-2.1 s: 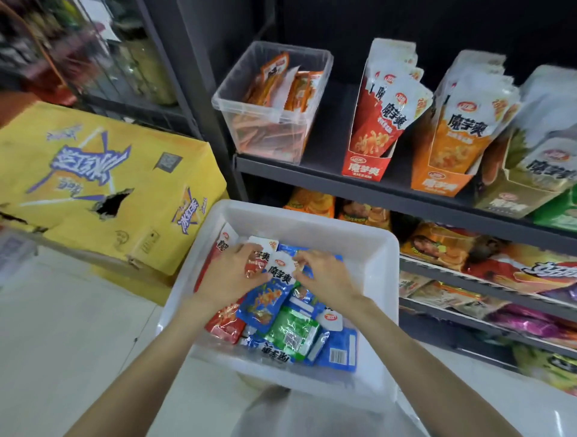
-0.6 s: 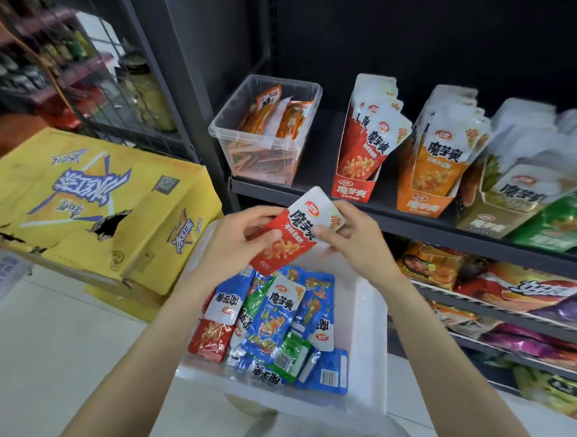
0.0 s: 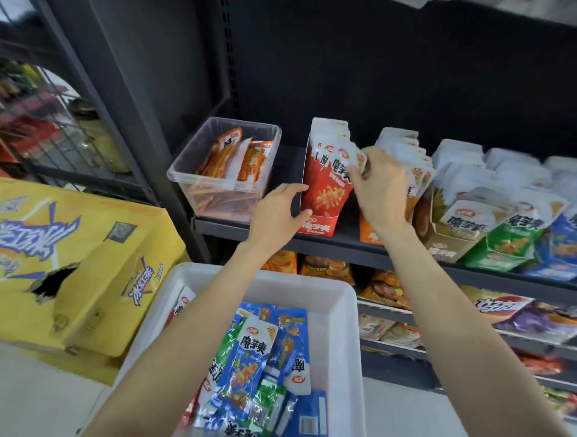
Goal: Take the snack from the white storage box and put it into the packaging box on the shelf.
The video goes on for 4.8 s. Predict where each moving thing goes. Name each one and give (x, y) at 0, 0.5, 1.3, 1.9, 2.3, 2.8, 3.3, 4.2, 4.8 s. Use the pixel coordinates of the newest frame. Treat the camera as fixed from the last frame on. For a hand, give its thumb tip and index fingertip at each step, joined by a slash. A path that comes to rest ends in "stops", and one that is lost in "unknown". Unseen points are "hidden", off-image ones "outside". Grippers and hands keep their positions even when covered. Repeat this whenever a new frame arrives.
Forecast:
blue snack packet: hidden hidden (212, 322) (300, 285) (413, 313) outside outside stops
blue snack packet: (247, 362) (247, 362) (247, 362) hidden hidden hidden hidden (244, 363) (254, 333)
left hand: (310, 208)/(305, 183) (235, 273)/(238, 261) (188, 317)/(195, 309) (278, 283)/(273, 260) (410, 307)/(411, 294) (551, 286)/(565, 262) (561, 282)/(570, 256) (258, 370)/(238, 328) (247, 340)/(240, 324)
right hand: (353, 162)/(358, 156) (291, 279)/(288, 267) (240, 332)/(236, 301) (307, 299)/(315, 295) (434, 306)/(441, 296) outside outside (264, 345)/(271, 313) (285, 320)/(288, 320)

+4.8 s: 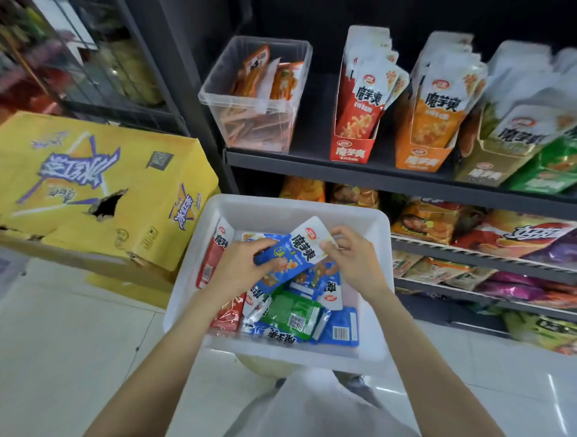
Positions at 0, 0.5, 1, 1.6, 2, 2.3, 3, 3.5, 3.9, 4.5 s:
blue snack packet: (290, 255) (534, 243) outside outside outside stops
green snack packet: (263, 276) (263, 276) (263, 276) (263, 276) (263, 276) (273, 269) (298, 262) (342, 228) (404, 223) outside
left hand: (286, 258)/(277, 247) (478, 228)/(472, 206) outside outside (488, 225)/(493, 218) (290, 278)/(286, 254) (259, 234)/(253, 219) (338, 240)/(338, 223) (384, 226)/(397, 208) (546, 196)/(571, 168)
right hand: (321, 241)/(324, 240) outside outside outside (484, 245)/(477, 237) (343, 263)/(331, 257) (322, 248)/(319, 247) (360, 239)/(367, 219) (438, 203)/(432, 203) outside

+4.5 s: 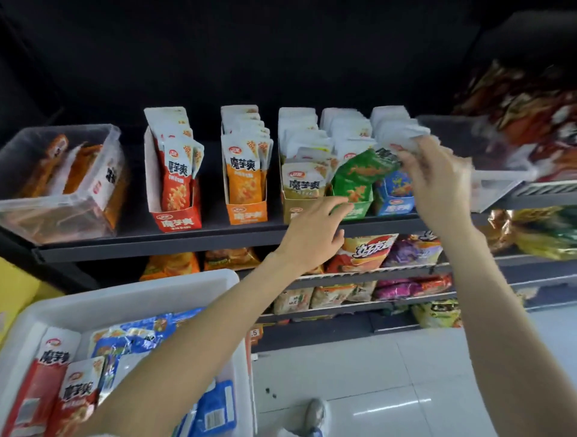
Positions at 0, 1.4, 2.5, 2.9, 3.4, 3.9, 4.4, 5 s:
green snack packet: (377, 162) (353, 174) (353, 174) (353, 174) (353, 174) hidden hidden hidden
green snack packet: (159, 375) (159, 375) (204, 299) (395, 225) (371, 171) (358, 177) stops
left hand: (341, 227)/(351, 201) (135, 336)/(140, 318) (192, 327)/(186, 301) (315, 249)/(319, 225) (352, 226)/(351, 196) (349, 228)/(354, 198) (173, 319)/(176, 307) (164, 357)/(166, 332)
right hand: (405, 149)/(407, 155) (212, 318)/(203, 313) (214, 303)/(226, 274) (414, 223)/(436, 212) (385, 160)/(388, 144) (364, 177)/(388, 146) (252, 294)/(245, 288) (187, 343)/(177, 314)

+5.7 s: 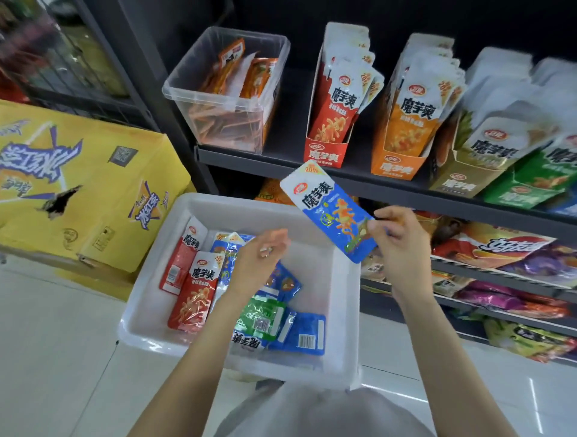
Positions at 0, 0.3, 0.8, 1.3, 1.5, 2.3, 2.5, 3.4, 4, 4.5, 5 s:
blue snack packet: (330, 212) (380, 220) outside outside outside outside outside outside outside hidden hidden
blue snack packet: hidden hidden hidden hidden hidden (285, 271) (262, 263) (333, 207) outside outside outside
left hand: (288, 242)/(288, 231) (389, 247)/(385, 225) (551, 241)/outside (571, 222)/outside (564, 227)/outside (266, 267)/(270, 252) (243, 270)/(247, 252) (313, 238)/(317, 223) (568, 243)/outside (569, 232)/outside outside
right hand: (370, 218)/(375, 214) (394, 253)/(408, 232) outside outside outside (338, 262)/(330, 256) (290, 258)/(284, 246) (341, 231)/(342, 227) outside outside outside

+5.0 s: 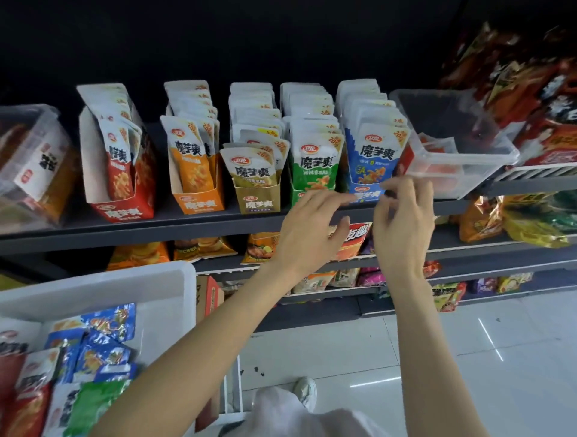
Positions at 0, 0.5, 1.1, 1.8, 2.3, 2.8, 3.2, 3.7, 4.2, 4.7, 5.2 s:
blue snack packet: hidden hidden (97, 343) (123, 296) (286, 256) (405, 134) (372, 156) (377, 159) stops
blue snack packet: hidden hidden hidden hidden (121, 336) (121, 336) (121, 336) (121, 336) (114, 334) (114, 320) (275, 249)
left hand: (346, 215)/(351, 196) (94, 353)/(106, 335) (96, 365)/(84, 324) (99, 314)/(92, 299) (234, 260)/(238, 246) (352, 220)/(359, 184) (352, 216)/(358, 180) (278, 239)/(281, 224) (110, 344)/(100, 325) (93, 325)/(102, 326) (259, 256)/(254, 254)
right hand: (387, 197)/(386, 185) (162, 328)/(148, 324) (92, 359)/(109, 325) (115, 313)/(129, 284) (287, 258)/(293, 264) (409, 142)/(410, 139) (382, 160)/(404, 149) (318, 229)/(318, 218) (134, 328)/(138, 315) (129, 318)/(133, 310) (297, 266)/(299, 262)

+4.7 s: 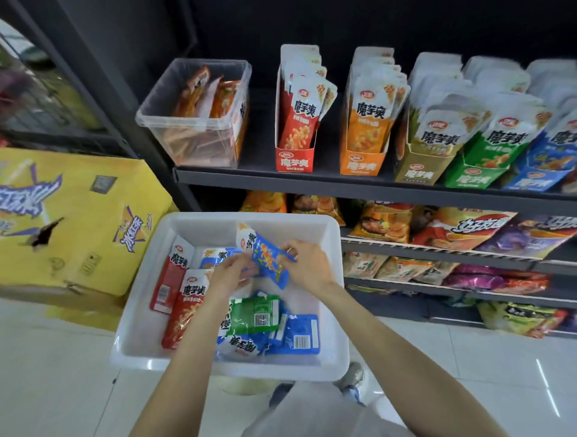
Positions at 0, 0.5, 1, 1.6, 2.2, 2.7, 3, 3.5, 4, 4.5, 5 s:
blue snack packet: (264, 255) (466, 212) outside (576, 133) stops
blue snack packet: hidden (240, 258) (240, 258) (240, 258) (240, 258) (237, 260) (235, 262) (250, 267) (294, 225) (529, 216) outside
left hand: (250, 254)/(252, 258) (461, 213)/(447, 212) outside outside/(568, 90) outside (280, 249)/(279, 244) (228, 279)/(220, 257) (229, 278)/(226, 254) (273, 243)/(267, 229) (464, 215)/(466, 205) (535, 195)/(539, 162)
right hand: (282, 255)/(282, 250) (482, 233)/(484, 230) outside outside outside (344, 248)/(332, 245) (266, 260)/(258, 252) (270, 273)/(264, 258) (304, 245)/(308, 236) (539, 220)/(551, 208) outside

